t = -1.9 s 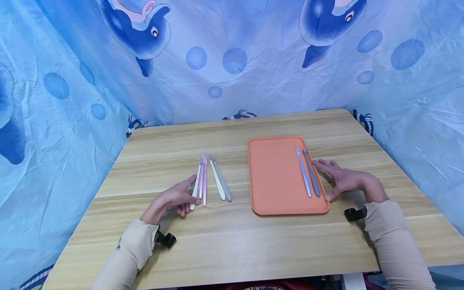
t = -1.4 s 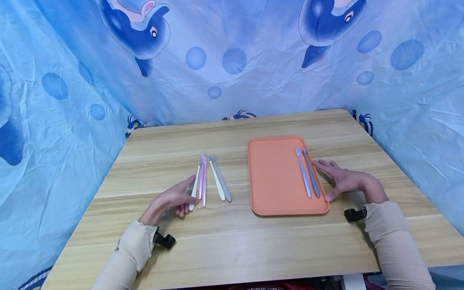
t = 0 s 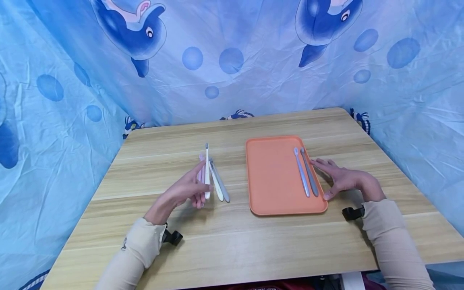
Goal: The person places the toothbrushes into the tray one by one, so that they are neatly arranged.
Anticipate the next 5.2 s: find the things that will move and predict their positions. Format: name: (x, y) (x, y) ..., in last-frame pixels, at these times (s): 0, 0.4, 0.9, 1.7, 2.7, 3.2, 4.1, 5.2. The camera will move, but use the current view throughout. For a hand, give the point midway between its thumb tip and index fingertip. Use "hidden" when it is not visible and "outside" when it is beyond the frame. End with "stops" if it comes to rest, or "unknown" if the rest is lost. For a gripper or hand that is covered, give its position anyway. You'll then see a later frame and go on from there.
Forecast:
white toothbrush: (207, 172) (216, 169) (229, 166) (253, 162) (290, 166) (300, 165) (298, 168) (298, 174)
left hand: (205, 174) (214, 172) (227, 169) (253, 165) (291, 166) (301, 165) (302, 170) (297, 175)

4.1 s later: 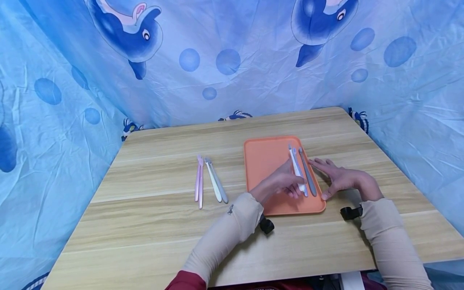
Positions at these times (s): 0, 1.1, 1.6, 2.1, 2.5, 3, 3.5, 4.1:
left hand: (299, 170) (294, 175) (292, 166) (285, 155) (274, 149) (244, 145) (212, 147) (193, 160)

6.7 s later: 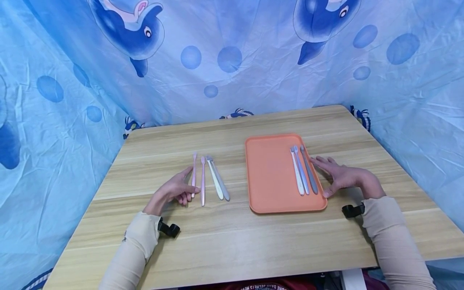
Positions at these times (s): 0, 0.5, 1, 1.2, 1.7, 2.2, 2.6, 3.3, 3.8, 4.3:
pink toothbrush: (194, 176) (194, 175) (193, 175) (193, 175) (193, 169) (193, 163) (196, 161) (211, 156) (222, 154) (238, 153)
left hand: (190, 179) (190, 178) (189, 179) (189, 178) (189, 172) (188, 167) (194, 164) (208, 161) (221, 159) (236, 158)

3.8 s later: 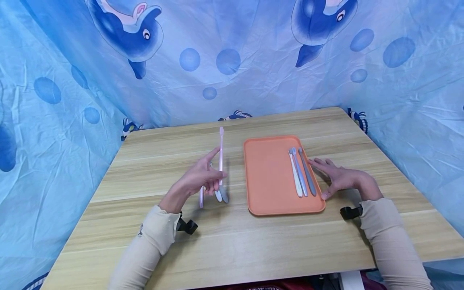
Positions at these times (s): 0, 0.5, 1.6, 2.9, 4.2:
pink toothbrush: (221, 156) (237, 155) (266, 155) (291, 156) (290, 168)
left hand: (219, 161) (235, 159) (266, 159) (291, 159) (294, 177)

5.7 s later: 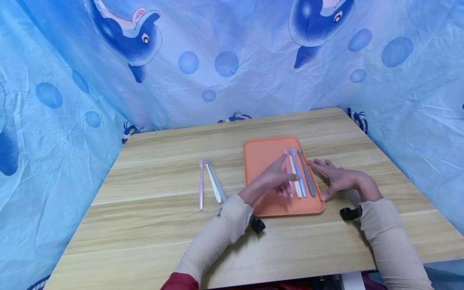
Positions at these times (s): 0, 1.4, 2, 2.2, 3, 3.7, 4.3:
left hand: (291, 165) (266, 149) (236, 148) (228, 147) (201, 152) (195, 166) (195, 175)

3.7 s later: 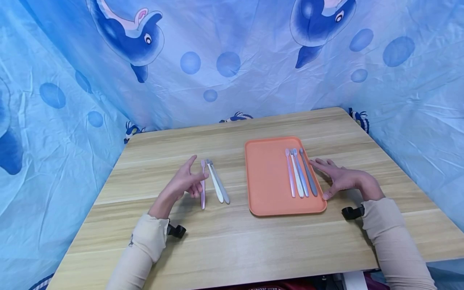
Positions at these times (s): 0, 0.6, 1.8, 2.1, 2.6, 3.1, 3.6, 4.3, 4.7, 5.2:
pink toothbrush: (203, 184) (203, 184) (203, 184) (202, 185) (201, 184) (200, 184) (199, 179) (200, 172) (203, 169) (210, 165)
left hand: (197, 165) (197, 175) (197, 186) (197, 187) (197, 187) (197, 186) (197, 181) (197, 174) (200, 171) (209, 167)

